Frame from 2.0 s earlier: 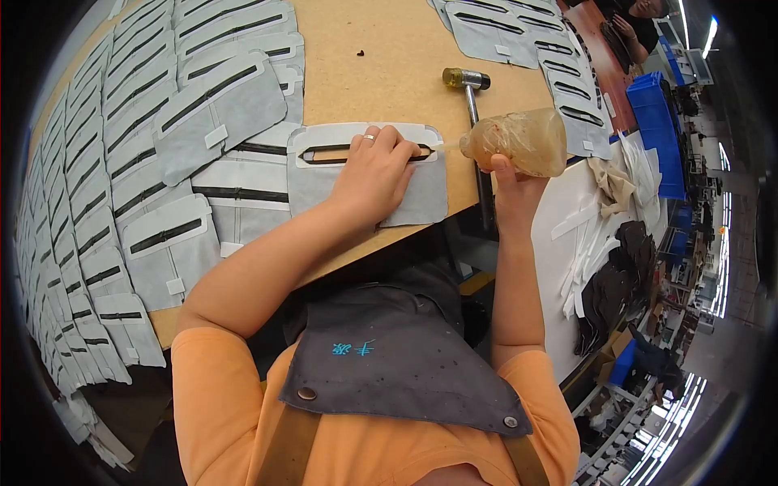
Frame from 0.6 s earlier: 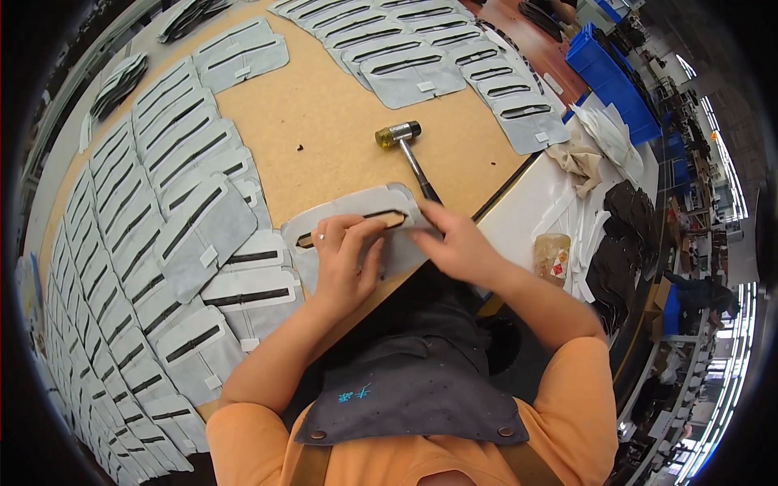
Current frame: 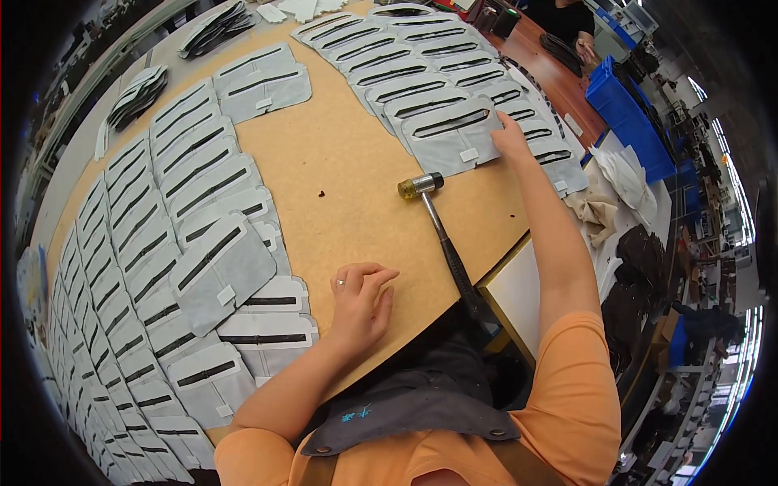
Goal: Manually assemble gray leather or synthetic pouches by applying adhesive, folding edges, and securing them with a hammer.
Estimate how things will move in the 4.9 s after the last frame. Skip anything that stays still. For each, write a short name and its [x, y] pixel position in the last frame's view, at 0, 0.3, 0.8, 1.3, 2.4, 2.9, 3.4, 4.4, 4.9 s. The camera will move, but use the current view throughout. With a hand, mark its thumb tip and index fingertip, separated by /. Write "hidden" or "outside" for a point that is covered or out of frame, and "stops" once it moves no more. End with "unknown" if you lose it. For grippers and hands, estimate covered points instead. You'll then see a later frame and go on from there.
gray slotted pouch panel: [267, 92] [267, 92] [267, 92] [266, 88] [307, 180] stops
gray slotted pouch panel: [254, 66] [254, 66] [254, 66] [254, 66] [255, 56] [370, 251] [382, 312] stops
left hand: [386, 294]/[394, 273] [389, 304]/[398, 281] [286, 139]/[289, 125] [277, 107]/[280, 102] [241, 76]/[238, 66] [335, 301]/[359, 273] [414, 302]/[418, 281] [411, 304]/[423, 278] [321, 302]/[321, 273]
right hand: [492, 134]/[489, 110] [490, 125]/[500, 105] [371, 250]/[361, 227] [366, 247]/[357, 228] [357, 258]/[349, 237] [444, 200]/[397, 217] [427, 268]/[423, 256] [435, 295]/[431, 285] [443, 298]/[435, 281]

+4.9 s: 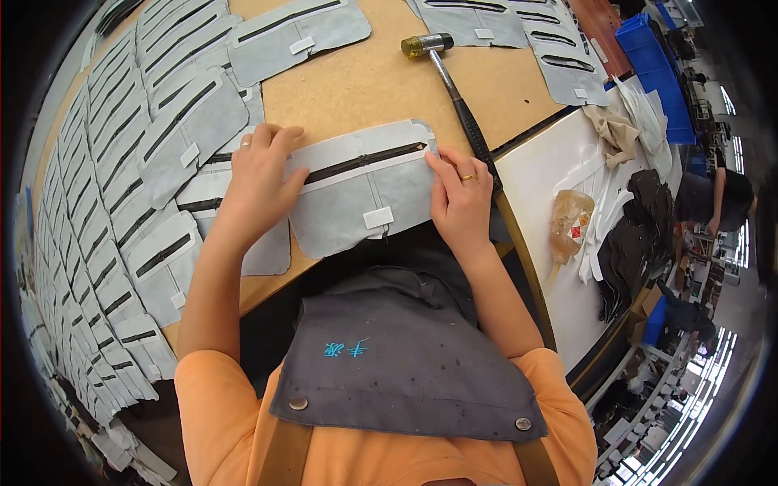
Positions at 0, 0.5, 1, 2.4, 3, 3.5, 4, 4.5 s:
gray slotted pouch panel: [362, 188] [377, 175] [375, 176] [376, 176] [376, 172] [375, 174] [368, 162] [370, 161]
left hand: [294, 167]/[298, 134] [321, 138]/[324, 122] [318, 140]/[322, 123] [311, 139]/[315, 131] [308, 139]/[315, 128] [305, 140]/[310, 129] [386, 182]/[399, 158] [386, 158]/[394, 125]
right hand: [437, 178]/[430, 156] [353, 184]/[339, 164] [350, 185]/[335, 163] [350, 189]/[322, 167] [353, 186]/[325, 163] [352, 190]/[322, 169] [397, 114]/[385, 96] [427, 120]/[424, 94]

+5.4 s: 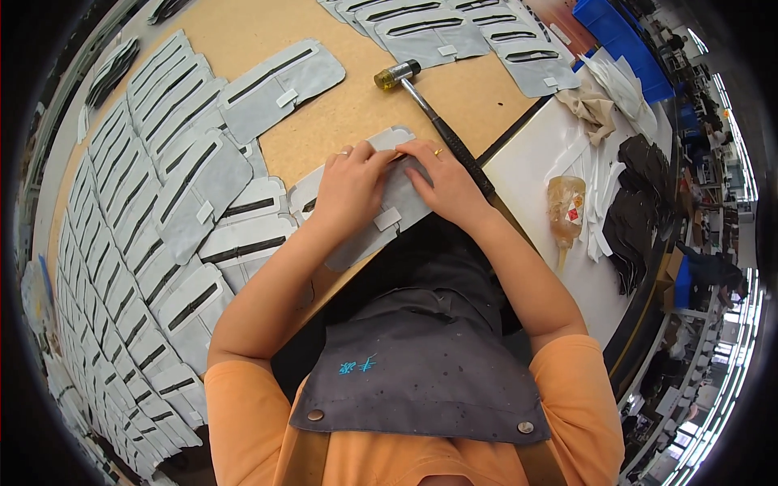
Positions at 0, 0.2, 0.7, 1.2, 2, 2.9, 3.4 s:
mallet with yellow head and black handle: [436, 122] [436, 122] [436, 122] [436, 122] [436, 122] [436, 122] [450, 112]
gray slotted pouch panel: [363, 198] [364, 196] [364, 197] [367, 201] [369, 198] [377, 192] [379, 186]
left hand: [379, 175]/[393, 154] [371, 182]/[383, 165] [361, 189]/[373, 169] [348, 198]/[358, 184] [344, 203]/[365, 182] [313, 229]/[321, 210] [362, 223]/[374, 204]
right hand: [414, 170]/[404, 149] [413, 167]/[400, 144] [388, 182]/[380, 166] [382, 184]/[372, 179] [414, 178]/[398, 169] [359, 209]/[343, 201] [447, 119]/[445, 98]

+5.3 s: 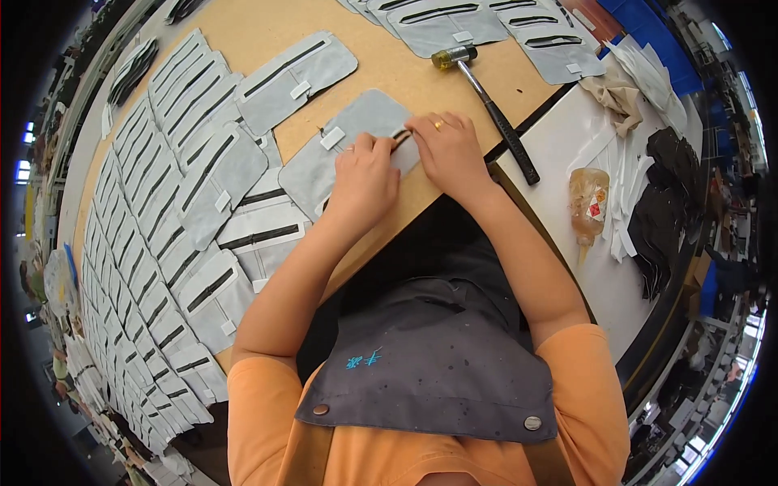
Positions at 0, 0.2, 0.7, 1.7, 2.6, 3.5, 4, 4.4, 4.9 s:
gray slotted pouch panel: [351, 160] [366, 167] [367, 168] [371, 168] [373, 170] [384, 166] stops
left hand: [392, 168]/[388, 147] [407, 182]/[410, 166] [407, 194]/[425, 176] [370, 203]/[377, 190] [364, 220]/[377, 203] [379, 206]/[390, 190] [352, 235]/[357, 218] [345, 236]/[348, 224] [385, 208]/[392, 187]
right hand: [417, 138]/[409, 126] [443, 168]/[436, 152] [444, 178]/[440, 168] [400, 199]/[398, 181] [401, 207]/[391, 201] [416, 200]/[406, 181] [406, 212]/[389, 200] [432, 177]/[417, 163] [491, 129]/[487, 106]

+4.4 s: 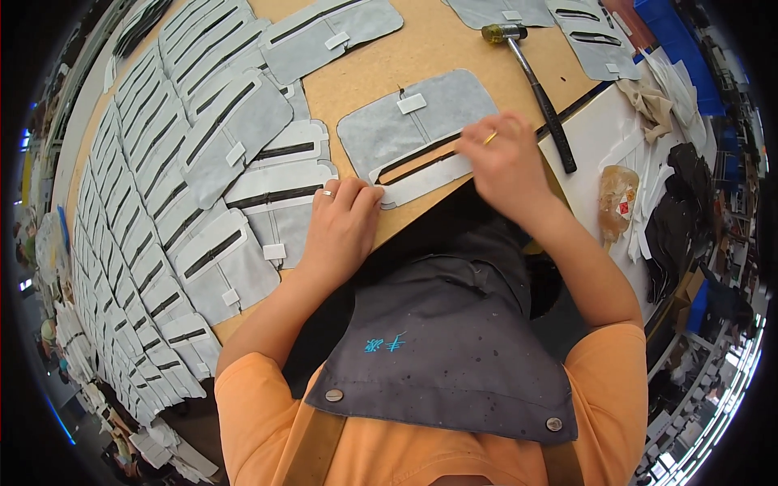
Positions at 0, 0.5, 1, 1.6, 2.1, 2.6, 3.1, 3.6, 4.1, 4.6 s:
mallet with yellow head and black handle: [536, 86] [543, 99] [504, 199] [510, 174] [499, 186] [502, 188] [494, 216] [488, 208] [513, 190] [521, 121]
left hand: [373, 202]/[379, 189] [420, 177]/[431, 155] [421, 185]/[440, 164] [421, 208]/[437, 178] [422, 210]/[437, 179] [417, 204]/[432, 176] [415, 192]/[436, 171] [417, 213]/[430, 186] [415, 212]/[425, 185] [398, 202]/[405, 187]
right hand: [474, 151]/[461, 134] [538, 113]/[535, 90] [512, 224]/[499, 176] [516, 204]/[508, 148] [514, 216]/[502, 162] [511, 221]/[491, 169] [496, 239]/[486, 188] [504, 227]/[482, 177] [507, 220]/[500, 165] [514, 145]/[517, 104]

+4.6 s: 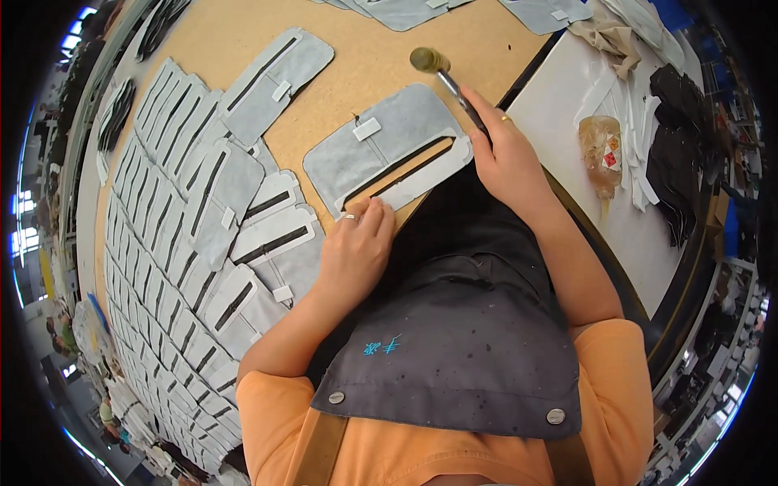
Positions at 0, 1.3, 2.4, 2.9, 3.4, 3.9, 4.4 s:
translucent glue squeeze bottle: [601, 154] [629, 142] [537, 153] [534, 172] [544, 145] [527, 141] [540, 144]
mallet with yellow head and black handle: [469, 109] [459, 97] stops
left hand: [380, 223]/[381, 208] [387, 180]/[389, 165] [430, 175]/[426, 170] [430, 174]/[426, 169] unknown
right hand: [471, 134]/[461, 94] [652, 148]/[617, 122] [531, 173]/[532, 135] [514, 198]/[534, 137] [550, 167]/[541, 131] [523, 160]/[524, 127] [519, 170]/[538, 120]

